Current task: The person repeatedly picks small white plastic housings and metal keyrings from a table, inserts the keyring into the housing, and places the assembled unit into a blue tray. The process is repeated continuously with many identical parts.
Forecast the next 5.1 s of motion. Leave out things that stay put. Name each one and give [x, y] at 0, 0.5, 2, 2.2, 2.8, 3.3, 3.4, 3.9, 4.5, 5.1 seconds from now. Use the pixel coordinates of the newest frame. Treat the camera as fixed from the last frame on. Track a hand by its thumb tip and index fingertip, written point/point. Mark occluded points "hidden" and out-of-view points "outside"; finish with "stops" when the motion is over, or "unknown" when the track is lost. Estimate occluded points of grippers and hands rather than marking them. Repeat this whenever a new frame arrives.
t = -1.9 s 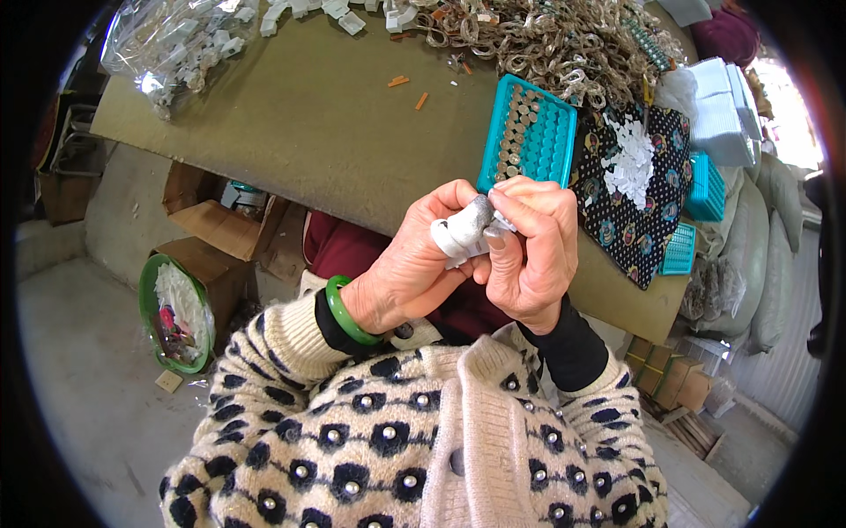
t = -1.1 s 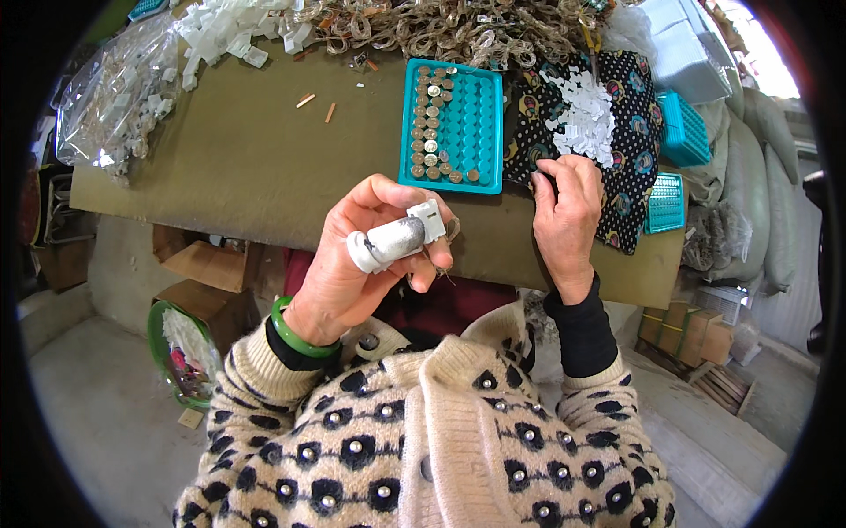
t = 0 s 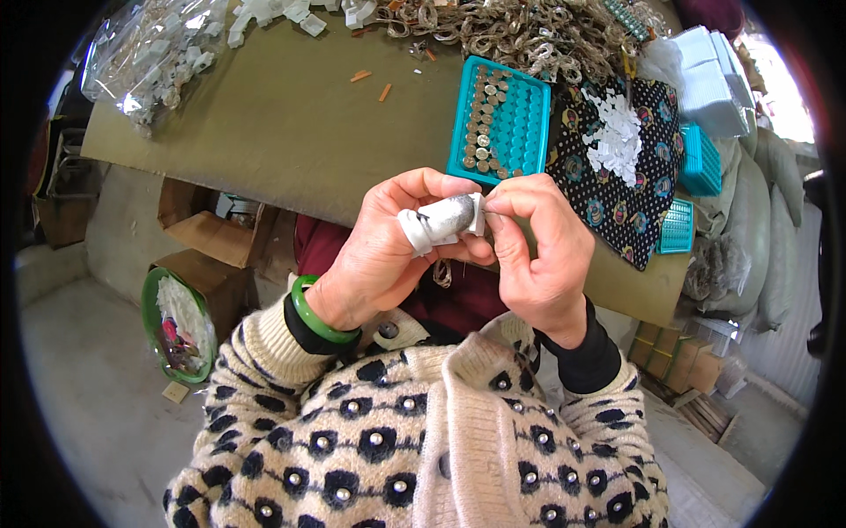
coiled wire light string: hidden hidden hidden hidden [401, 99] [433, 138] [436, 145] [458, 184] [469, 208] [481, 252]
left hand: [448, 200]/[470, 187] [454, 202]/[468, 197] outside outside [399, 98]/[397, 82] [419, 149]/[422, 120] [420, 154]/[422, 127] [398, 143]/[417, 150] [402, 155]/[423, 181] [408, 184]/[447, 204]
right hand: [497, 209]/[501, 203] [492, 218]/[488, 210] [512, 249]/[519, 242] [508, 243]/[514, 236] [436, 105]/[422, 54] [442, 133]/[450, 131] [447, 135]/[455, 137] [451, 164]/[455, 156] [487, 176]/[478, 172] [465, 208]/[468, 192]

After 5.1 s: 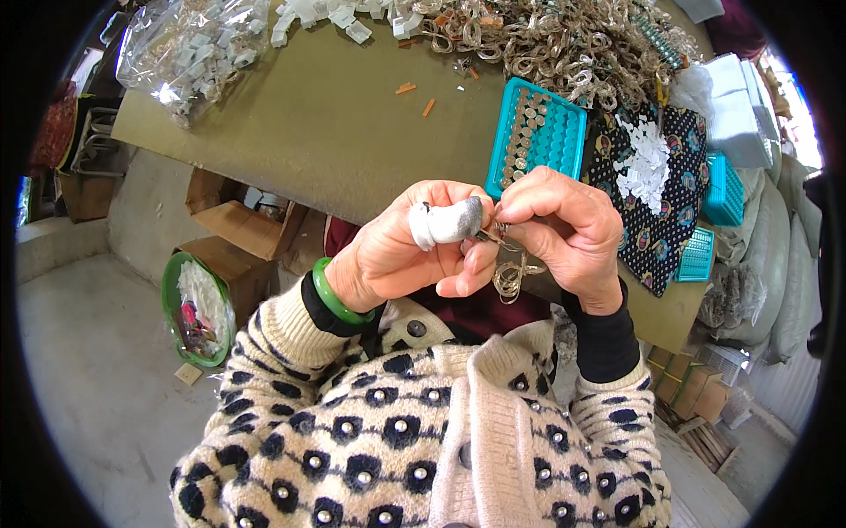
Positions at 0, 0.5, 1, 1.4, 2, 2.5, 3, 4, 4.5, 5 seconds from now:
coiled wire light string: [512, 273] [514, 277] [522, 278] [523, 287] [518, 277] [523, 252] [483, 262] [505, 260] [519, 226] [524, 228]
white hinged plastic housing: hidden hidden hidden hidden hidden hidden hidden [383, 67] [476, 151] [485, 184]
left hand: [451, 206]/[484, 226] [457, 197]/[492, 225] [460, 203]/[493, 229] [463, 202]/[497, 231] [464, 195]/[497, 223] [461, 195]/[474, 219] [443, 199]/[466, 220] [388, 75]/[395, 52] [467, 152]/[472, 116] [471, 191]/[479, 167]
right hand: [499, 229]/[504, 215] [503, 226]/[508, 212] [503, 239]/[510, 223] [502, 242]/[515, 227] [516, 221]/[524, 207] [506, 225]/[517, 226] [487, 234]/[497, 223] [508, 217]/[500, 210] [543, 186]/[537, 172] [551, 180]/[544, 167]

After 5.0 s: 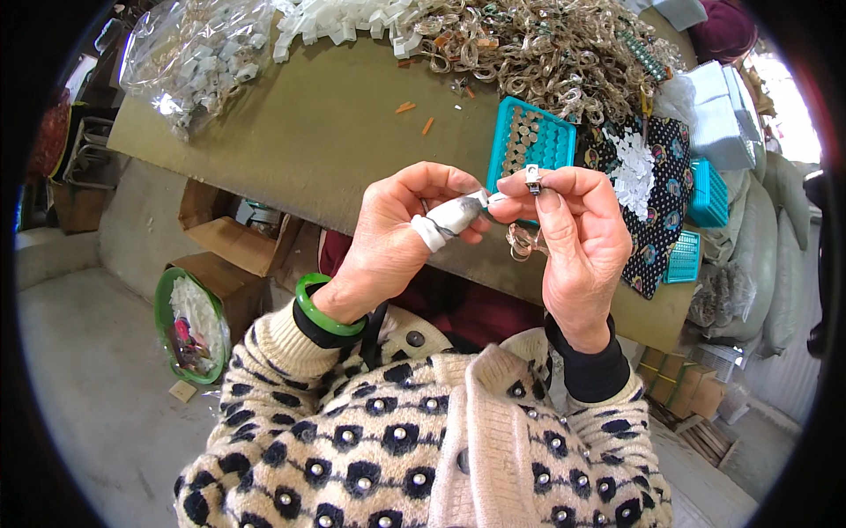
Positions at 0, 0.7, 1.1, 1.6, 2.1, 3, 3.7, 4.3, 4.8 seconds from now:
coiled wire light string: [522, 239] [522, 275] [525, 279] [546, 271] [512, 267] [480, 247] [492, 271] [496, 270] [487, 263]
white hinged plastic housing: [484, 199] [487, 182] [496, 188] [508, 196] [491, 185] [456, 184] [475, 201] [481, 194] [469, 189]
left hand: [471, 206]/[477, 183] [466, 206]/[479, 176] [485, 225]/[482, 190] [499, 235]/[494, 202] [489, 220]/[482, 190] [450, 204]/[452, 190] [478, 214]/[463, 178] [486, 215]/[468, 173] [473, 211]/[456, 174]
right hand: [546, 194]/[539, 182] [526, 214]/[525, 205] [525, 219]/[523, 214] [544, 215]/[538, 210] [514, 224]/[514, 213] [493, 215]/[499, 214] [494, 233]/[488, 230] [491, 234]/[494, 237] [496, 225]/[502, 228]

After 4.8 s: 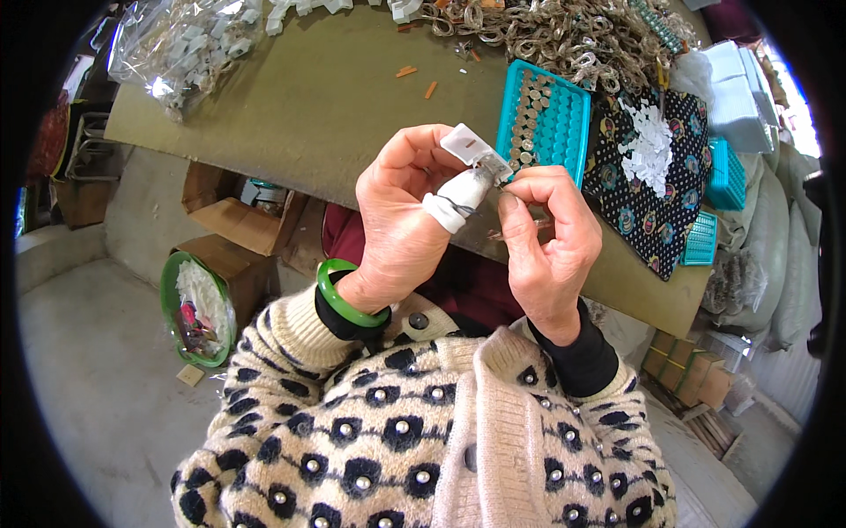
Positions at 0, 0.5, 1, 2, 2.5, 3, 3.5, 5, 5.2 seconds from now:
white hinged plastic housing: [476, 154] [460, 155] [462, 152] [498, 176] [510, 163] [509, 168] [504, 163] [514, 155] [511, 158]
left hand: [481, 178]/[461, 138] [441, 164]/[459, 152] [452, 162]/[465, 133] [494, 196]/[498, 177] [498, 191]/[502, 154] [502, 204]/[500, 171] [499, 198]/[495, 164] [486, 169]/[503, 149] [485, 178]/[499, 155]
right hand: [507, 194]/[513, 197] [494, 187]/[499, 188] [492, 202]/[500, 200] [551, 182]/[556, 174] [548, 185]/[554, 176] [523, 189]/[520, 181] [518, 183]/[526, 173] [531, 171]/[543, 160] [522, 170]/[532, 163]

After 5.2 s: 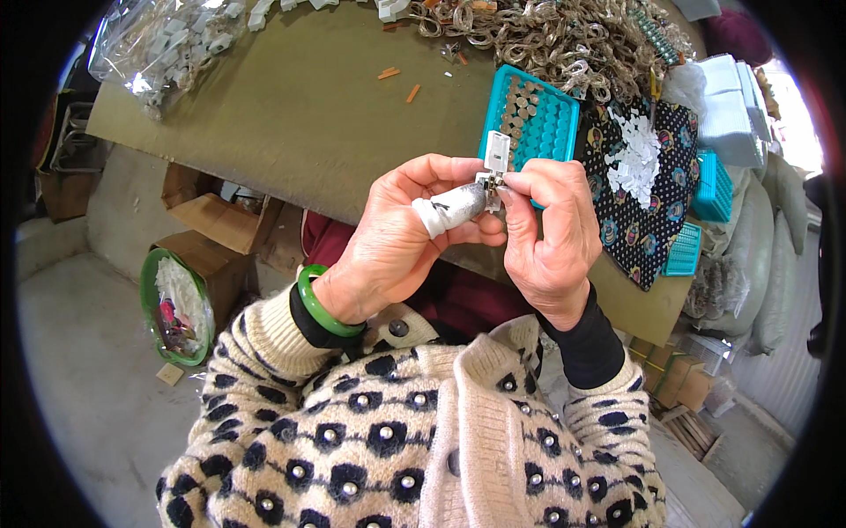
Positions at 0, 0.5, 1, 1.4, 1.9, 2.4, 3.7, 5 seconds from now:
white hinged plastic housing: [494, 170] [502, 187] [513, 194] [525, 209] [509, 232] [480, 223] [514, 237] [497, 227]
stack of button batteries: [494, 195] [499, 204] [504, 213] [522, 222] hidden hidden hidden hidden
left hand: [466, 190]/[482, 166] [473, 216]/[482, 190] [481, 205]/[495, 187] [499, 218]/[508, 196] [487, 213]/[486, 205] [462, 202]/[472, 192] [496, 226]/[506, 211] [475, 212]/[486, 201]
right hand: [505, 183]/[516, 176] [506, 204]/[511, 171] [527, 185]/[528, 153] [536, 194]/[541, 178] [496, 229]/[508, 191] [481, 241]/[494, 195] [598, 192]/[604, 190] [514, 228]/[522, 223]

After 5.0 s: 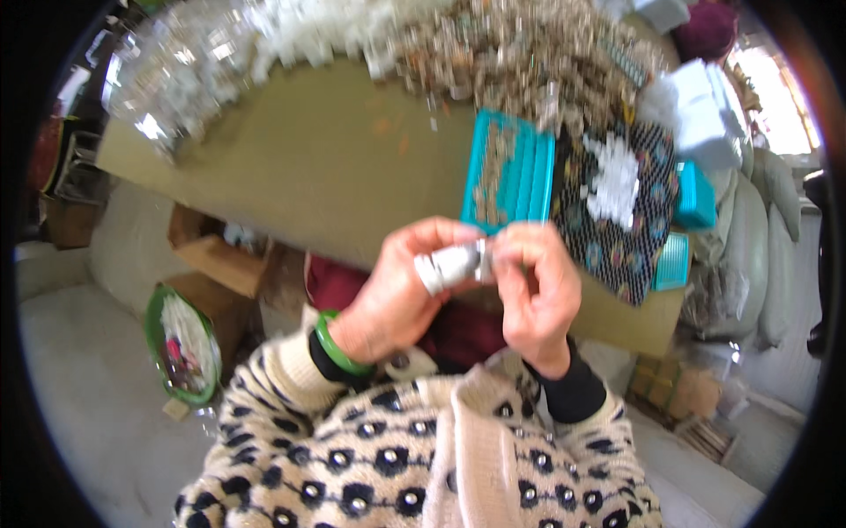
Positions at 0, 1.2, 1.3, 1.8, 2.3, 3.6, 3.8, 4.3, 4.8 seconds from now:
heap of white plastic housings: [324, 29] [324, 29] [324, 29] [324, 29] outside [357, 58] [336, 59] stops
white hinged plastic housing: hidden hidden hidden hidden hidden hidden [393, 199] [385, 168] [397, 178]
left hand: [463, 249]/[474, 238] [451, 157]/[452, 143] [455, 155]/[457, 139] [457, 156]/[470, 142] outside [297, 24]/outside [274, 72]/[283, 58] [287, 136]/[297, 108] [351, 159]/[365, 149]
right hand: [500, 260]/[506, 255] [551, 222]/[553, 223] [550, 224]/[553, 227] [557, 257]/[561, 249] [537, 235]/[541, 223] [485, 307]/[483, 295] [466, 301]/[469, 290] [397, 208]/[399, 201] [436, 190]/[435, 186]

